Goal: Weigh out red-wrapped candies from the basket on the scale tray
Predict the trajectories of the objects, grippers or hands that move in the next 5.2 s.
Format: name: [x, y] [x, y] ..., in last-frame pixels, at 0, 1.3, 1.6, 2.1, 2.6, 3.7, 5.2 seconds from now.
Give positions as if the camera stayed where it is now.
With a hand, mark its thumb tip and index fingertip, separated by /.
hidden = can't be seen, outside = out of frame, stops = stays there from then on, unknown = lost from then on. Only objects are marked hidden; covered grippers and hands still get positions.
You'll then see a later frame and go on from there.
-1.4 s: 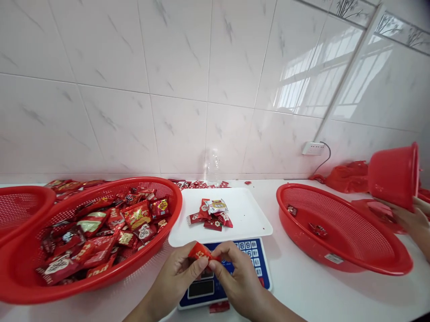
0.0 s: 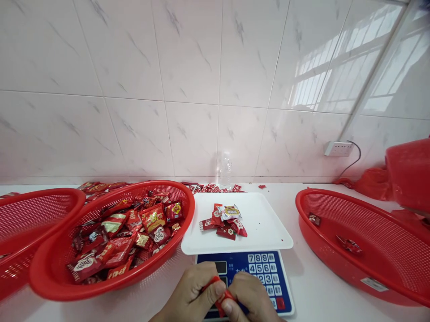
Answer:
small bright red candy packet: [220, 292] [218, 287] [216, 291] [215, 280] [234, 289] [224, 285] [211, 279]
handful of red-wrapped candies: [223, 224] [223, 224] [223, 224] [223, 224] [223, 224] [223, 224] [231, 217]
left hand: [226, 282]/[216, 306] [239, 308]/[230, 321] [237, 302]/[219, 320] [236, 293]/[221, 308] [239, 309]/outside [233, 291]/outside [223, 286]/[212, 306]
right hand: [227, 307]/[227, 310] [232, 301]/outside [231, 309]/outside [230, 299]/[233, 320] [229, 296]/[234, 316] [226, 315]/outside [233, 190]/[234, 200]

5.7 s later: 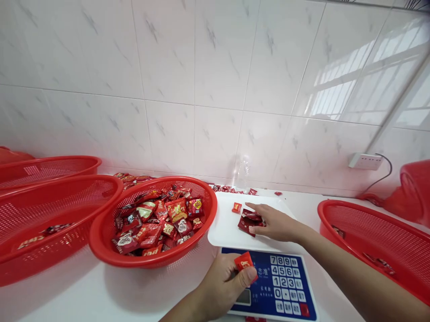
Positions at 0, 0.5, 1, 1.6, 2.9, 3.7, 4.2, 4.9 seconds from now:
small bright red candy packet: [244, 262] [245, 262] [245, 263] [246, 266] [247, 268] stops
handful of red-wrapped candies: [251, 221] [247, 222] [247, 218] [245, 218] [247, 221] [244, 228] stops
left hand: [257, 269]/[245, 287] [258, 270]/[246, 287] [258, 270]/[243, 287] [259, 274]/[245, 289] [261, 276]/[245, 292] stops
right hand: [252, 230]/[246, 205] [244, 233]/[240, 217] [247, 215]/[244, 212] [241, 229]/[238, 216] [239, 203]/[239, 205] [230, 208]/[230, 197] [228, 205]/[229, 202] [217, 236]/[214, 215]

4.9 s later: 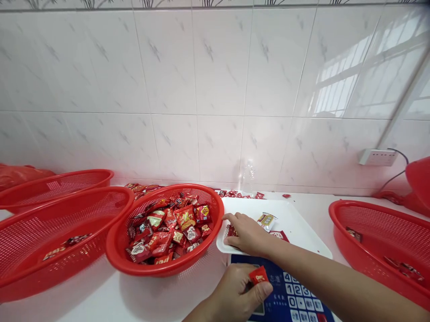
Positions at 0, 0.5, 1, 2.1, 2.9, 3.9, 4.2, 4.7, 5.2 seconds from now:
handful of red-wrapped candies: [250, 234] [261, 233] [260, 231] [271, 211] [273, 221] [268, 223] [266, 223] [278, 210] [341, 187]
white and gold candy packet: [267, 221] [267, 221] [267, 221] [267, 221] [258, 215] hidden hidden [273, 223] [281, 219]
right hand: [226, 241]/[222, 221] [251, 215]/[249, 206] [252, 247]/[250, 220] [265, 198]/[267, 199] [263, 208]/[266, 212] [259, 206]/[266, 213] [258, 220]/[265, 219] [272, 199]/[277, 202] [333, 186]/[335, 187]

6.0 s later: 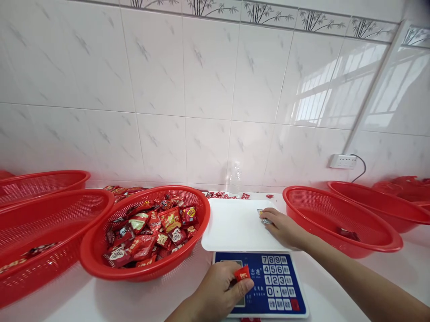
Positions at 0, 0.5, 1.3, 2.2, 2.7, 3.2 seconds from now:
small bright red candy packet: [242, 274] [245, 271] [239, 219] stops
white and gold candy packet: [264, 217] [291, 221] [328, 226] stops
left hand: [254, 280]/[239, 293] [255, 278]/[244, 293] [192, 239]/[190, 235] [203, 233]/[203, 235] [208, 226]/[200, 234] [194, 237]/[196, 232]
right hand: [267, 222]/[259, 218] [296, 221]/[294, 210] [277, 258]/[270, 244] [277, 257]/[272, 246] stops

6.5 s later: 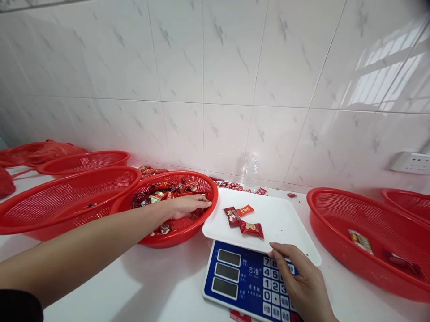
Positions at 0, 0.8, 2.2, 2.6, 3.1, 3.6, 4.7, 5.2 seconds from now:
red candy packet with white label: [200, 201] [243, 232] stops
red candy packet with yellow emblem: hidden hidden hidden hidden [198, 191] [244, 215] hidden [248, 215]
left hand: [214, 203]/[211, 206] [181, 230]/[187, 227] [185, 237]/[183, 233] [180, 236]/[185, 234] [199, 197]/[202, 196] [252, 232]/[251, 210] [271, 210]/[261, 219] [179, 233]/[180, 232]

